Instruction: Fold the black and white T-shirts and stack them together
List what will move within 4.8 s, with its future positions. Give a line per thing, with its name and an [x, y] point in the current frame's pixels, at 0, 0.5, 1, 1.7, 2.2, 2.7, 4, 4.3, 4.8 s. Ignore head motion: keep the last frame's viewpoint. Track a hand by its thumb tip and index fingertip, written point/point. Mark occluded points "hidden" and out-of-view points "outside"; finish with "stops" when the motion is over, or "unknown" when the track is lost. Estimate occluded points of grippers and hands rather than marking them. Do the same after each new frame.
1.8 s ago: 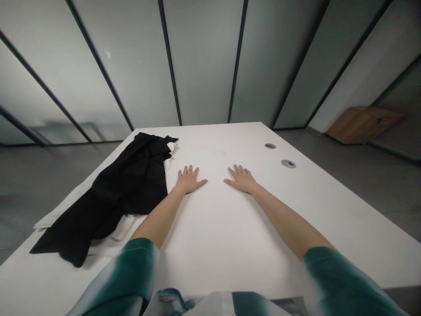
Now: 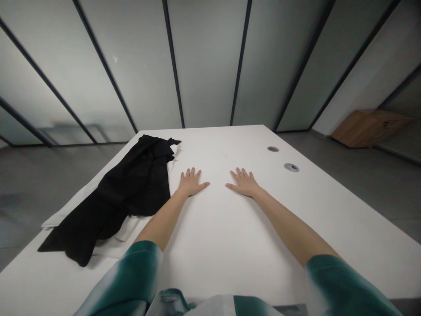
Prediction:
black T-shirt with white Nike logo: [143, 176] [143, 176] [147, 172] [210, 177] [218, 180] [220, 176] [227, 173] [224, 175] [220, 181]
right hand: [225, 184]/[230, 171] [225, 185]/[230, 172] [227, 183]/[231, 173] [236, 173]/[235, 168] [244, 168]/[243, 171] [257, 166]/[256, 168] [262, 169]/[263, 165] [233, 175]/[240, 168] [235, 172]/[236, 170]

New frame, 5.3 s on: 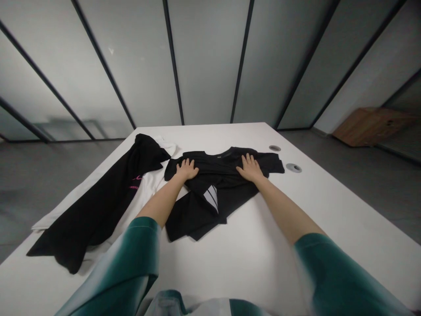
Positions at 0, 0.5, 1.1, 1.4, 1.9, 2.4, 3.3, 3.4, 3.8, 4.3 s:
black T-shirt with white Nike logo: [217, 183] [222, 178] [223, 174] [222, 168] [223, 175] [221, 185] [223, 182] [222, 182] [222, 183] [226, 198]
left hand: [197, 169]/[195, 163] [199, 169]/[194, 162] [191, 167]/[190, 163] [206, 178]/[197, 167] [203, 178]/[201, 171] [204, 178]/[198, 169] [200, 172]/[195, 165] [201, 173]/[195, 165] [202, 178]/[198, 169] [203, 173]/[197, 168]
right hand: [238, 167]/[241, 158] [249, 164]/[252, 160] [252, 164]/[256, 159] [230, 175]/[236, 167] [235, 176]/[238, 168] [254, 171]/[258, 175] [297, 205]/[294, 188] [292, 194]/[292, 182] [244, 181]/[245, 171] [248, 180]/[250, 176]

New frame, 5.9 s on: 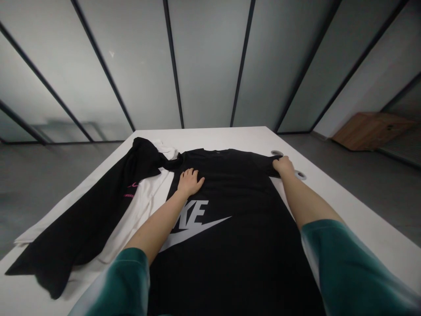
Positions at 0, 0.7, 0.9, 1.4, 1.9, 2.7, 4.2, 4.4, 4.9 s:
black T-shirt with white Nike logo: [225, 219] [223, 220] [222, 219] [224, 215] [223, 218] [222, 217] [222, 217] [223, 215] [220, 203]
left hand: [202, 178]/[197, 171] [203, 177]/[197, 171] [203, 177]/[198, 171] [206, 177]/[200, 170] [183, 161]/[180, 157] [182, 156]/[180, 154] [204, 175]/[201, 167] [207, 179]/[202, 175] [204, 177]/[197, 168]
right hand: [275, 162]/[278, 159] [246, 156]/[244, 155] [236, 176]/[240, 167] [237, 174]/[241, 166] [236, 179]/[237, 172] [236, 179]/[237, 172] [236, 179]/[237, 172] [234, 178]/[236, 172] [241, 184]/[242, 176]

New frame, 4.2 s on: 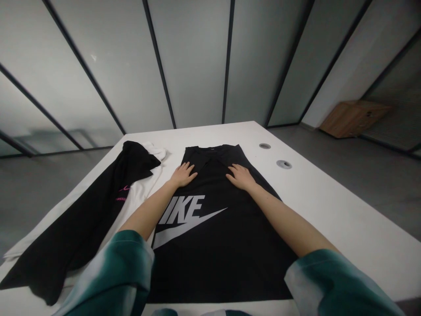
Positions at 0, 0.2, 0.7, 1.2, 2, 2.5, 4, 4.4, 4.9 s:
black T-shirt with white Nike logo: [216, 212] [217, 210] [213, 199] [208, 185] [207, 172] [207, 165] [207, 161] [214, 182] [213, 189]
left hand: [196, 173]/[193, 166] [198, 176]/[194, 173] [196, 175]/[189, 167] [192, 182]/[185, 174] [189, 186]/[182, 184] [196, 196]/[189, 185] [164, 183]/[170, 182] [169, 165]/[169, 165] [176, 183]/[179, 175]
right hand: [226, 175]/[228, 168] [225, 173]/[226, 167] [231, 178]/[233, 171] [226, 173]/[230, 166] [227, 179]/[230, 178] [224, 182]/[226, 180] [263, 172]/[256, 172] [251, 154]/[249, 155] [243, 176]/[238, 172]

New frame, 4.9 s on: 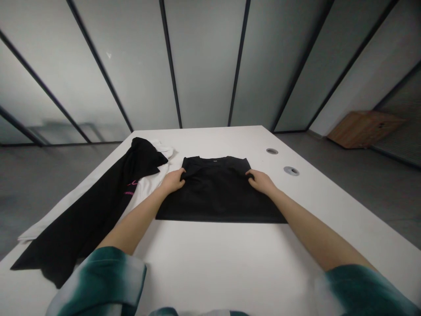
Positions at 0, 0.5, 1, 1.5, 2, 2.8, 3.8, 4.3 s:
left hand: [182, 181]/[185, 173] [176, 170]/[172, 166] [173, 164]/[172, 167] [183, 167]/[178, 161] [199, 183]/[198, 173] [195, 176]/[193, 173] [195, 172]/[189, 164] [189, 168]/[190, 165]
right hand: [250, 179]/[244, 175] [260, 175]/[264, 169] [268, 165]/[263, 166] [242, 163]/[246, 157] [218, 201]/[215, 193] [246, 173]/[248, 170] [245, 169]/[247, 170] [248, 167]/[245, 165]

